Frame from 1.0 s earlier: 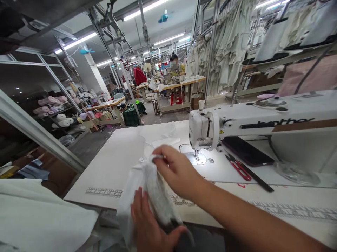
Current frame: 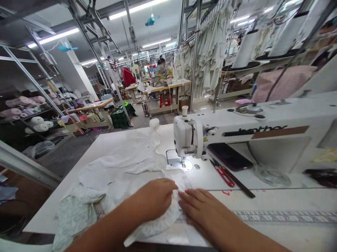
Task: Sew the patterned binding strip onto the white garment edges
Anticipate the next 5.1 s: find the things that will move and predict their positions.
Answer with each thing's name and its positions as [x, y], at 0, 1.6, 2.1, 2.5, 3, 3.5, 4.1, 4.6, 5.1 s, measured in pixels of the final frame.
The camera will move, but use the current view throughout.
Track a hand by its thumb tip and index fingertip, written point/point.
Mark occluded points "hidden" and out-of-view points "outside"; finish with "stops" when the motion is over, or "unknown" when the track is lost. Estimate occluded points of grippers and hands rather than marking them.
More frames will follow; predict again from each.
white garment with patterned binding: [121, 182] hidden [126, 176] [128, 162] [137, 162] [135, 163] [136, 161] stops

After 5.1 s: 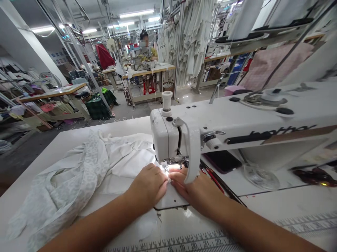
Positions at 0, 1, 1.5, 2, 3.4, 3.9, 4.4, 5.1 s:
white garment with patterned binding: [97, 175] [97, 172] [97, 173] [100, 171] hidden [102, 162] [99, 167] [103, 168]
left hand: [164, 180]/[163, 187] [164, 176]/[168, 178] [162, 186]/[167, 187] [162, 185]/[169, 183] unknown
right hand: [175, 178]/[171, 181] [170, 176]/[169, 182] [177, 180]/[168, 183] [185, 185]/[170, 176] unknown

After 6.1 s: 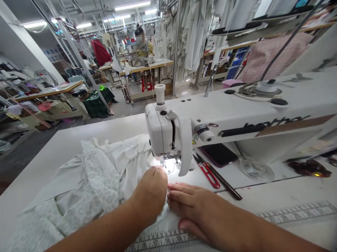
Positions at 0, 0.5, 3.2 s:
white garment with patterned binding: [103, 182] [105, 177] [100, 247]
left hand: [161, 184]/[165, 187] [160, 180]/[165, 181] outside

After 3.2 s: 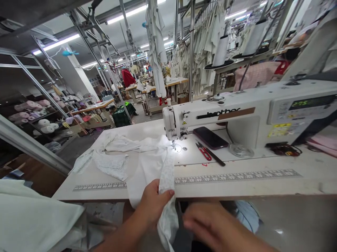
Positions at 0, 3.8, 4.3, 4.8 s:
white garment with patterned binding: [145, 161] [153, 171] [148, 158] [151, 168]
left hand: [175, 187]/[171, 185] [158, 160]/[161, 154] [174, 156]/[177, 154] [169, 147]/[170, 150]

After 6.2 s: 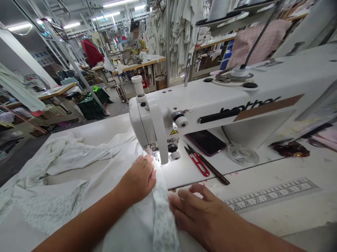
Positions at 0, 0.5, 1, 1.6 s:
white garment with patterned binding: [108, 178] [103, 181] [110, 197] outside
left hand: [152, 170]/[157, 169] [147, 172]/[155, 169] outside unknown

